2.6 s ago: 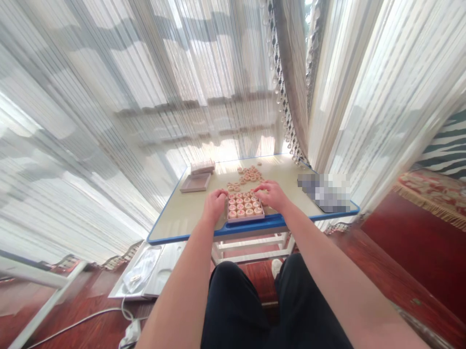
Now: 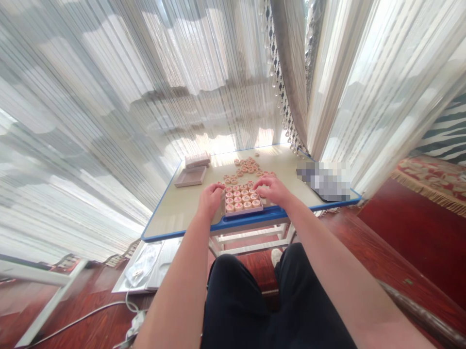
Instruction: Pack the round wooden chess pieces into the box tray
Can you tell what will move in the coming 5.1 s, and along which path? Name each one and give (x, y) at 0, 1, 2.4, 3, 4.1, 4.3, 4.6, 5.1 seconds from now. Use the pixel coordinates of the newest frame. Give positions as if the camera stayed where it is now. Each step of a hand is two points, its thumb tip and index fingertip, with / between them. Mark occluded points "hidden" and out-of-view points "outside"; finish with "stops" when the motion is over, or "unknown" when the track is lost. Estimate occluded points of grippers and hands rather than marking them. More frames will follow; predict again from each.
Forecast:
right hand: (258, 190)/(254, 190) (255, 190)/(253, 191) (246, 204)/(246, 203) (253, 197)/(247, 181) (250, 214)/(246, 178) (249, 208)/(245, 178) (255, 183)/(251, 182) (253, 183)/(248, 184)

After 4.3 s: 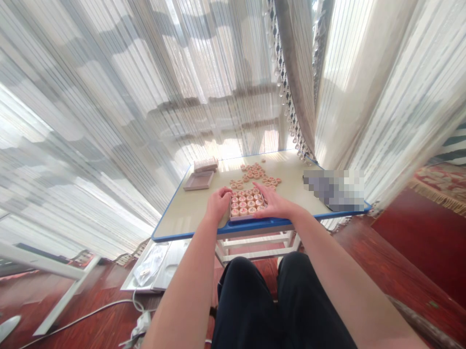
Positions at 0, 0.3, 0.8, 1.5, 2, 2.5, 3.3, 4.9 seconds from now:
left hand: (228, 194)/(232, 192) (233, 191)/(233, 192) (232, 190)/(233, 192) (230, 190)/(231, 190) (231, 190)/(232, 190) (225, 195)/(231, 191) (223, 197)/(228, 189) (185, 160)/(197, 162)
right hand: (254, 213)/(251, 183) (260, 189)/(257, 188) (258, 189)/(254, 189) (261, 189)/(256, 190) (261, 189)/(256, 189) (261, 188)/(259, 189) (262, 188)/(259, 190) (214, 165)/(214, 167)

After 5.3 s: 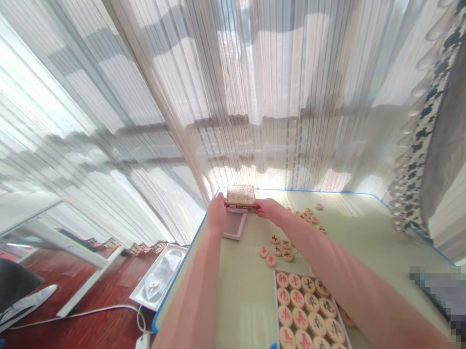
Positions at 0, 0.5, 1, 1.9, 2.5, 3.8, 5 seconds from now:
box tray filled with chess pieces: (309, 313) (309, 313) (309, 313) (309, 313) (309, 313) (311, 333) hidden
printed chess box lid: (240, 197) (242, 196) (309, 213) (314, 304) (316, 308) (315, 321) (312, 324)
left hand: (219, 193)/(225, 196) (229, 196)/(225, 192) (274, 214)/(272, 202) (288, 295)/(283, 273) (282, 292)/(278, 272) unknown
right hand: (252, 202)/(252, 206) (253, 202)/(263, 209) (343, 228)/(344, 197) (351, 313)/(334, 289) (349, 319)/(331, 297) (346, 325)/(331, 318) (345, 337)/(326, 292)

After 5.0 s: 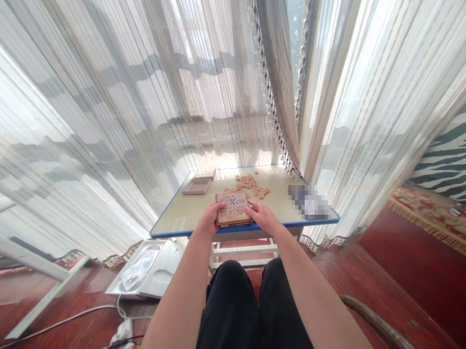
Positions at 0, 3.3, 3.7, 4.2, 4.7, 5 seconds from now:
printed chess box lid: (233, 208) (271, 169) stops
left hand: (228, 205)/(229, 199) (242, 175)/(243, 178) (254, 172)/(256, 172) (242, 171)/(245, 174) (225, 183)/(226, 185) (234, 195)/(232, 185)

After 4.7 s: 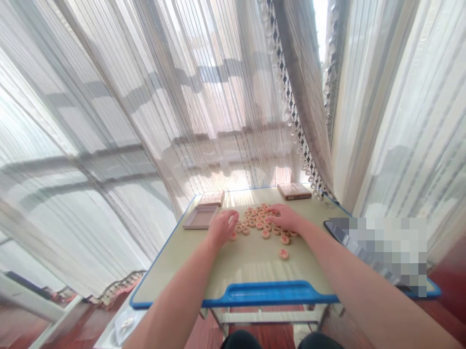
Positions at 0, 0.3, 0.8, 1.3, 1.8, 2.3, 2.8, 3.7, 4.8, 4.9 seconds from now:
empty pale box tray: (201, 217) (201, 217) (201, 217) (201, 217) (201, 217) (201, 217) (201, 217) (206, 227) (241, 261) (242, 260)
left hand: (237, 216)/(238, 216) (250, 232)/(246, 216) (251, 232)/(245, 214) (247, 228)/(243, 215) (247, 228)/(244, 216) (248, 227)/(245, 215) (233, 217)/(232, 212) (199, 232)/(192, 240) (219, 201)/(226, 207) (219, 204)/(225, 211)
right hand: (267, 218)/(266, 212) (273, 231)/(273, 212) (278, 232)/(270, 218) (275, 220)/(272, 220) (265, 216)/(266, 209) (268, 210)/(266, 207) (276, 200)/(273, 200) (216, 240)/(215, 230) (262, 276)/(261, 277) (264, 278)/(263, 271)

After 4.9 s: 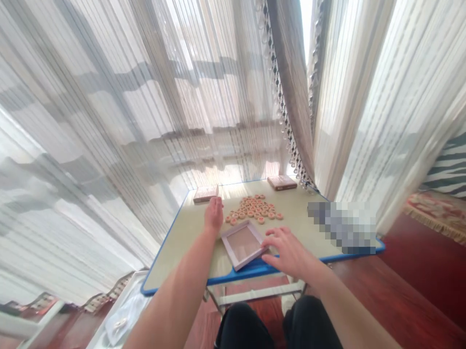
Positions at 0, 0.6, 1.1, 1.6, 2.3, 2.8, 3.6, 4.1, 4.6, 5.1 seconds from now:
empty pale box tray: (245, 243) (247, 249) (250, 242) (250, 242) (250, 242) (250, 242) (256, 239) (258, 240) (254, 240) (247, 243)
round wooden chess piece: hidden hidden hidden hidden hidden (265, 199) (249, 211) (253, 229) (257, 226) (253, 226)
left hand: (219, 197)/(224, 203) (230, 211)/(229, 213) (232, 211)/(231, 215) (231, 212)/(229, 215) (228, 213)/(225, 217) (237, 223)/(234, 226) (236, 221)/(234, 226) (243, 220)/(239, 225) (244, 221)/(248, 223) (236, 224)/(241, 227)
right hand: (265, 255)/(264, 250) (249, 222)/(244, 225) (261, 222)/(257, 223) (269, 200)/(267, 201) (265, 203)/(265, 206) (265, 206)/(265, 205) (250, 214)/(249, 210) (253, 228)/(252, 224) (260, 225)/(255, 226) (257, 228)/(252, 229)

